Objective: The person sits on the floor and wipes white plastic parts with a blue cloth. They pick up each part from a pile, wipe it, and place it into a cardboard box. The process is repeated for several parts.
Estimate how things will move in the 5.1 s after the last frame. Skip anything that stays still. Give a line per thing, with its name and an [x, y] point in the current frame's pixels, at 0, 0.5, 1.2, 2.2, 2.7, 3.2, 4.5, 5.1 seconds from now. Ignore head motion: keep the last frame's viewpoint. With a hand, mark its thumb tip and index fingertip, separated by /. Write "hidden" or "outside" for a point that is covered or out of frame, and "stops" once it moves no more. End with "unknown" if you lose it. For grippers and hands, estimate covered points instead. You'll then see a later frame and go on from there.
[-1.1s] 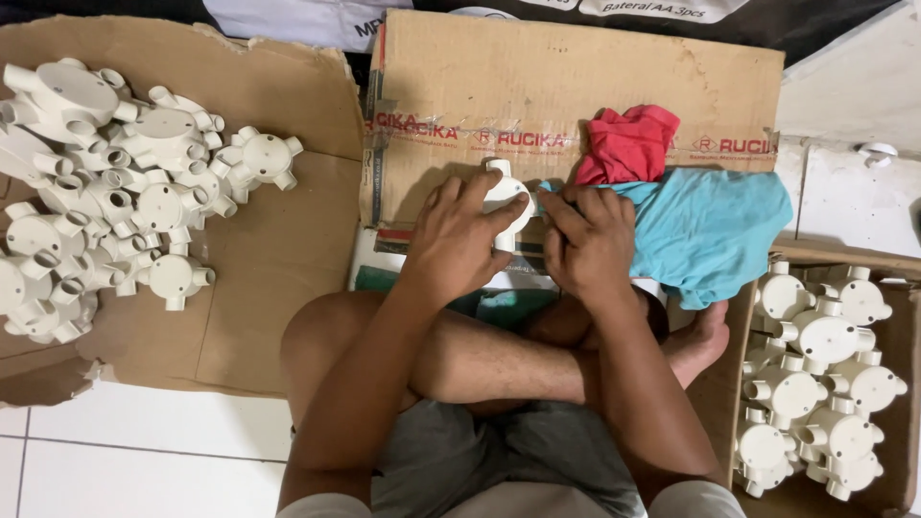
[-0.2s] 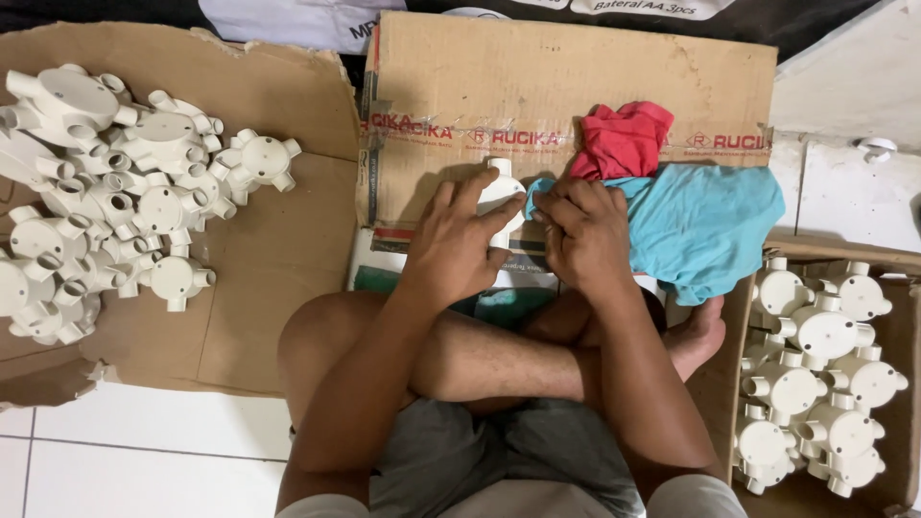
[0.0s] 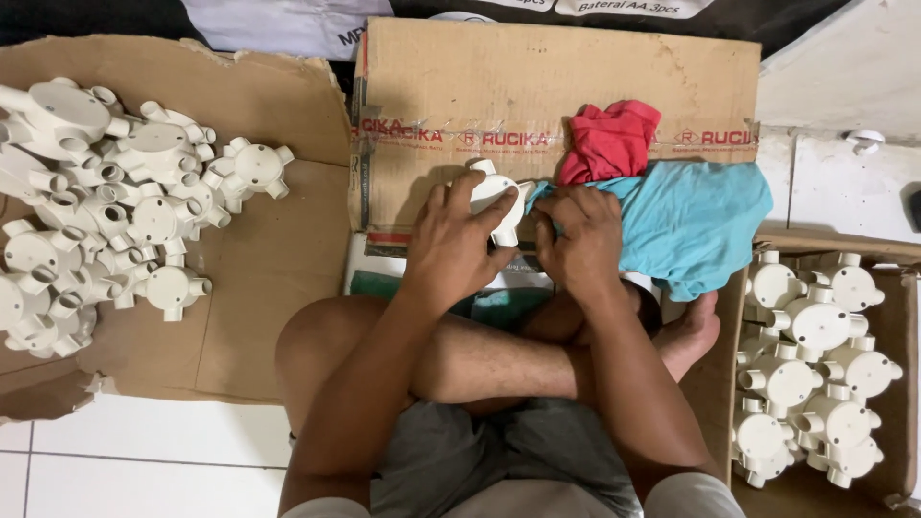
left hand: [510, 250]/[513, 193] [506, 251]/[512, 188] [506, 243]/[510, 181] [505, 235]/[507, 177] [499, 231]/[496, 180] [497, 249]/[506, 188] [513, 234]/[503, 177] [506, 241]/[506, 178]
right hand: [541, 215]/[537, 209] [536, 202]/[538, 190] [536, 230]/[527, 219] [538, 237]/[523, 235] [527, 228]/[522, 228] [546, 208]/[540, 201] [530, 229]/[521, 224] [538, 238]/[527, 235]

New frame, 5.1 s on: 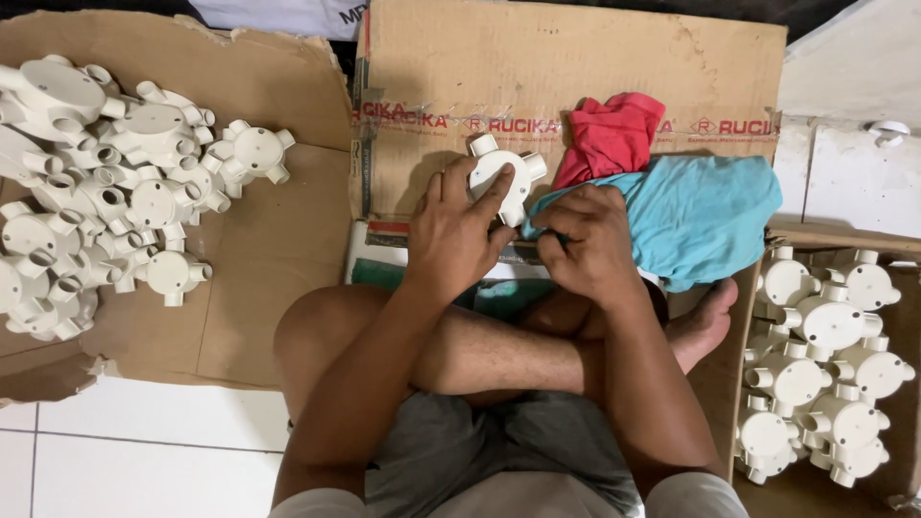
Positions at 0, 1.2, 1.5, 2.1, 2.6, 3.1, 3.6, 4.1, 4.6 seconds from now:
white plastic junction box: [498, 178] [490, 193] stops
left hand: [511, 232]/[512, 166] [504, 230]/[505, 176] [507, 249]/[502, 178] [502, 247]/[500, 178] [502, 245]/[501, 180] [490, 250]/[504, 183] [490, 248]/[506, 190] [503, 247]/[502, 183] [499, 242]/[502, 182]
right hand: [544, 230]/[533, 227] [533, 219]/[527, 211] [548, 207]/[545, 189] [542, 206]/[539, 202] [523, 224]/[522, 219] [546, 211]/[540, 201] [529, 210]/[524, 197] [537, 211]/[540, 219] [522, 234]/[507, 237]

